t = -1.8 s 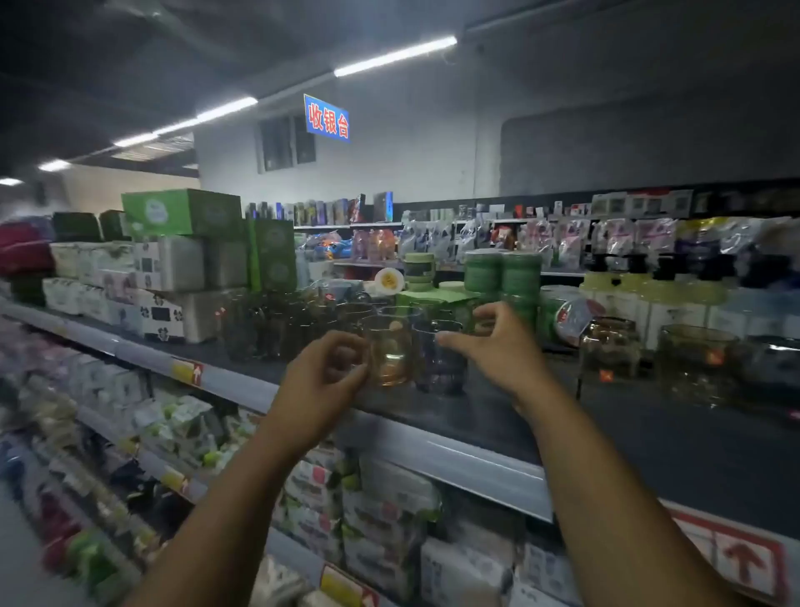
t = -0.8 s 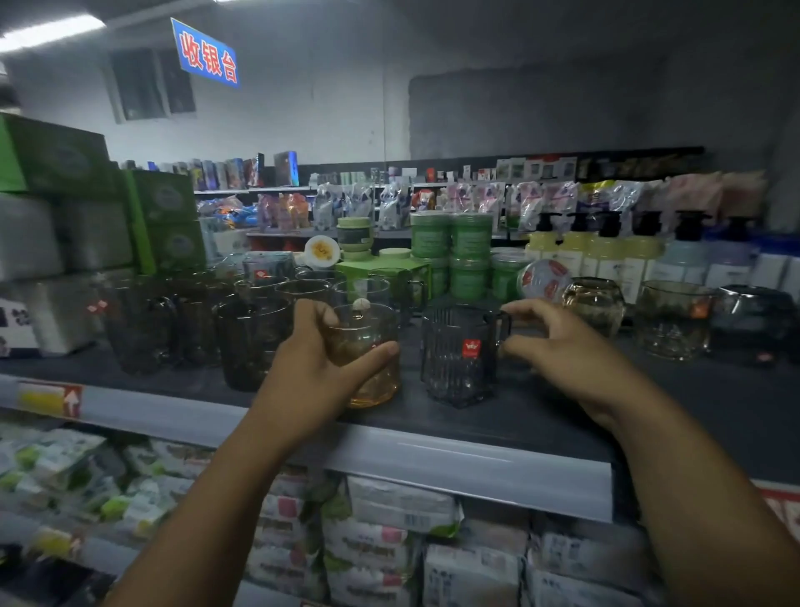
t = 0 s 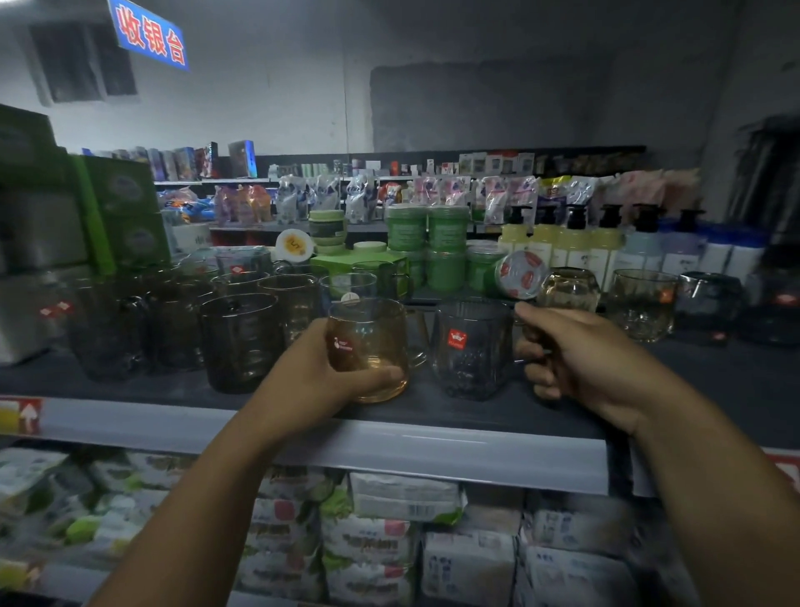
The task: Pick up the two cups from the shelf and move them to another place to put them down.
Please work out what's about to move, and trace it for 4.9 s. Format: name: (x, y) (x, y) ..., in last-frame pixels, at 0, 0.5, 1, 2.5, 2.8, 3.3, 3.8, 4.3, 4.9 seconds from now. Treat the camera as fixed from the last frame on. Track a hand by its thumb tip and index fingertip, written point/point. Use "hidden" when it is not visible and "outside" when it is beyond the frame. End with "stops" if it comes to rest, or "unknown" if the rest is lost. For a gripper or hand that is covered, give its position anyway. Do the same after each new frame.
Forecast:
amber glass mug: (369, 349) (471, 307) outside outside outside outside outside outside outside
gray ribbed glass mug: (472, 348) (673, 333) outside outside outside outside outside outside outside
left hand: (402, 377)/(366, 331) (526, 324)/(476, 290) outside outside outside outside outside outside outside
right hand: (513, 309)/(532, 332) (733, 294)/(752, 317) outside outside outside outside outside outside outside

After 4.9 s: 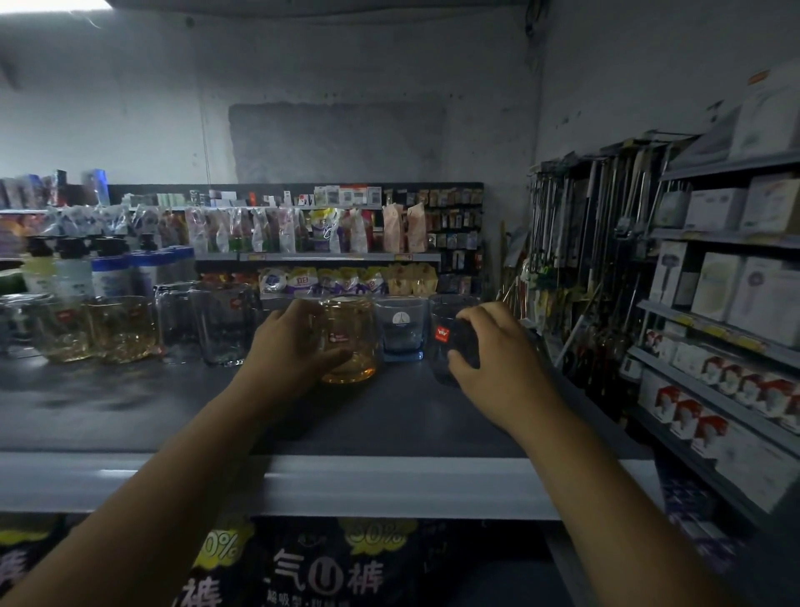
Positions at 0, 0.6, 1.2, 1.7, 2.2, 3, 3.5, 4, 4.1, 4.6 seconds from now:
left hand: (352, 356)/(325, 315) (324, 335)/(307, 312) outside outside outside outside outside outside outside outside
right hand: (450, 348)/(459, 315) (443, 331)/(453, 299) outside outside outside outside outside outside outside outside

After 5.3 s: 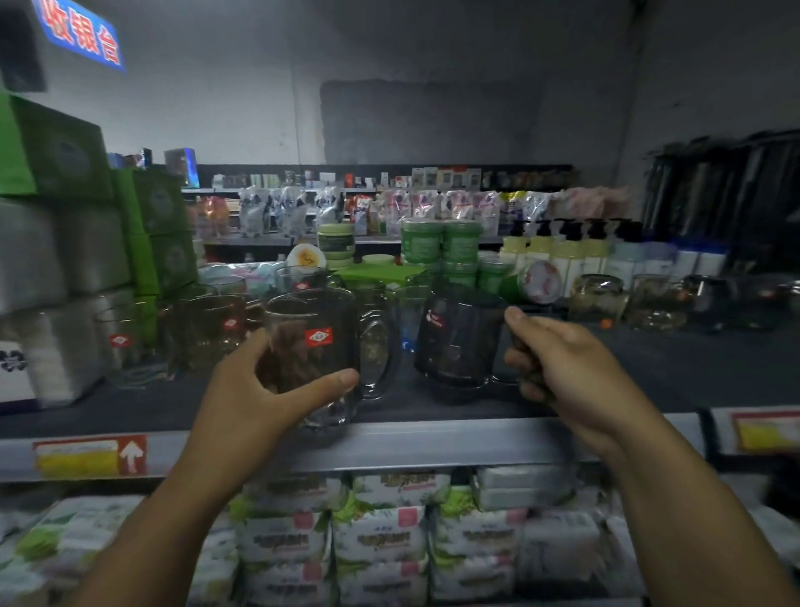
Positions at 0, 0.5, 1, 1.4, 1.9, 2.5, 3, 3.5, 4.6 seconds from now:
tall smoky glass mug: (314, 357) (796, 370) outside outside outside outside outside outside outside
dark glass mug: (460, 337) outside outside outside outside outside outside outside outside
left hand: (351, 386)/(324, 342) outside/(724, 342) outside outside outside outside outside outside outside
right hand: (507, 307)/(526, 348) outside outside outside outside outside outside outside outside

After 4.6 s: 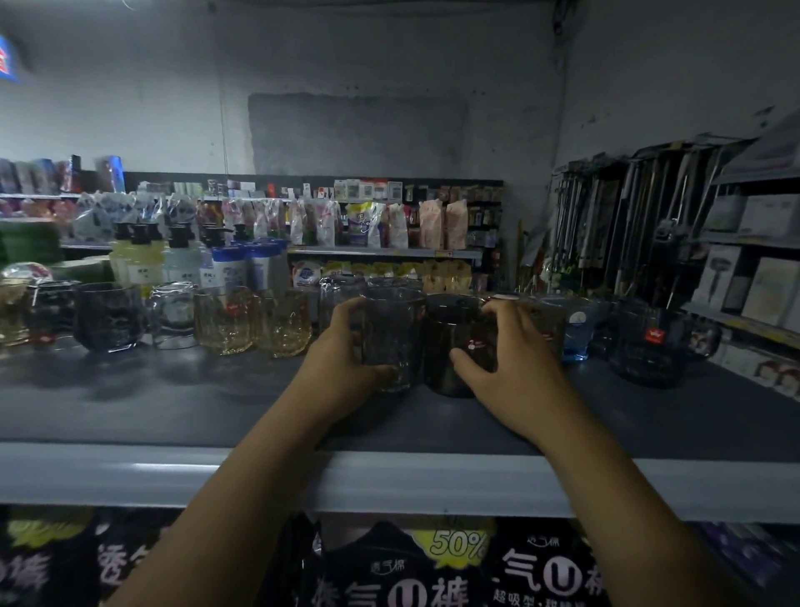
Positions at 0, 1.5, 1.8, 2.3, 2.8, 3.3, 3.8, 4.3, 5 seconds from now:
tall smoky glass mug: (390, 340) (421, 336) stops
left hand: (393, 371)/(367, 298) outside outside outside outside outside outside outside outside
right hand: (451, 347)/(479, 307) outside outside outside outside outside outside outside outside

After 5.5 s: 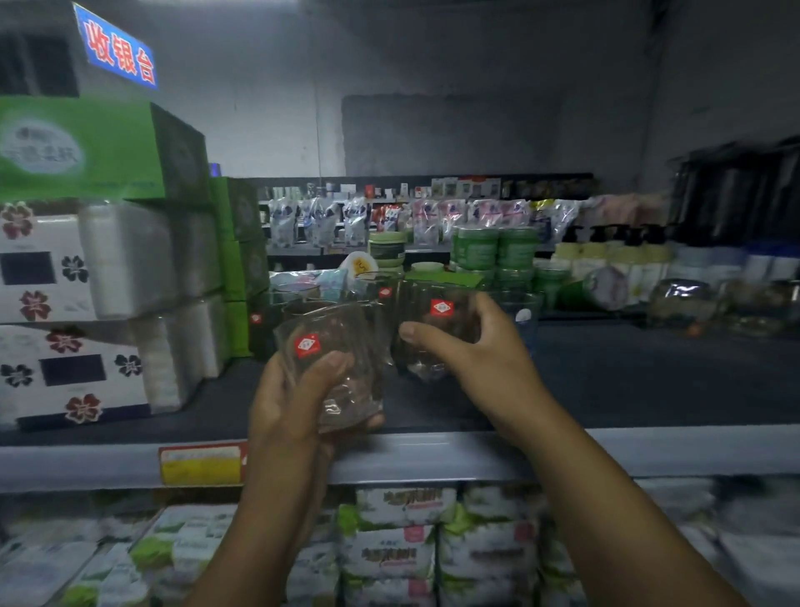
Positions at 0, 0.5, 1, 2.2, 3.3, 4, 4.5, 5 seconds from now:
clear glass tumbler: (331, 367) outside outside outside outside outside outside outside
dark gray glass tumbler: (439, 328) outside outside outside outside outside outside outside
left hand: (349, 362)/(335, 328) outside/(757, 402) outside outside outside outside outside outside
right hand: (404, 328)/(429, 303) outside outside outside outside outside outside outside

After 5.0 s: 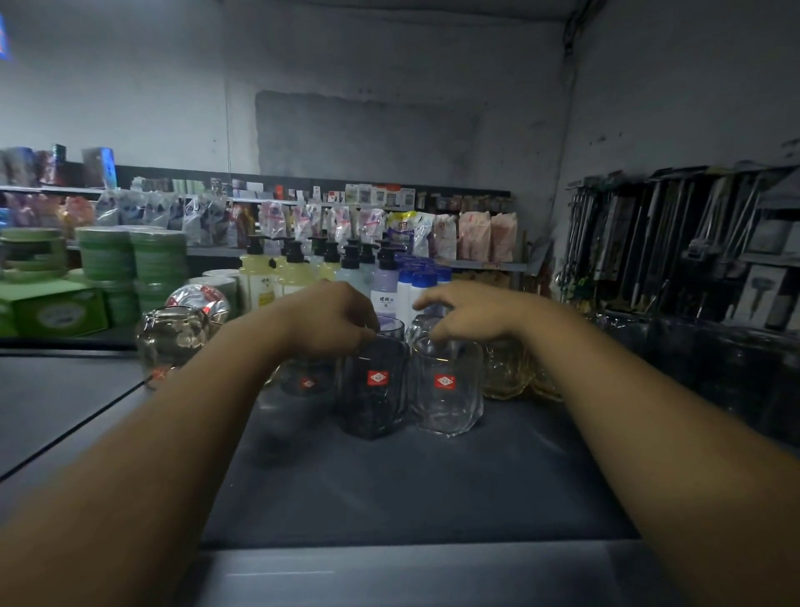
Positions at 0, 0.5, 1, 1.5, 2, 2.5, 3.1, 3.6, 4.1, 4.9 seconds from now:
dark gray glass tumbler: (372, 379) (369, 376) (360, 359) (360, 359) hidden hidden hidden hidden hidden hidden
left hand: (374, 331)/(379, 328) (372, 330)/(381, 333) (369, 320)/(376, 318) (234, 385)/(246, 373) outside outside outside outside outside outside
right hand: (425, 338)/(411, 303) (436, 346)/(414, 322) (440, 335)/(429, 320) (284, 388)/(275, 363) outside outside outside outside outside outside

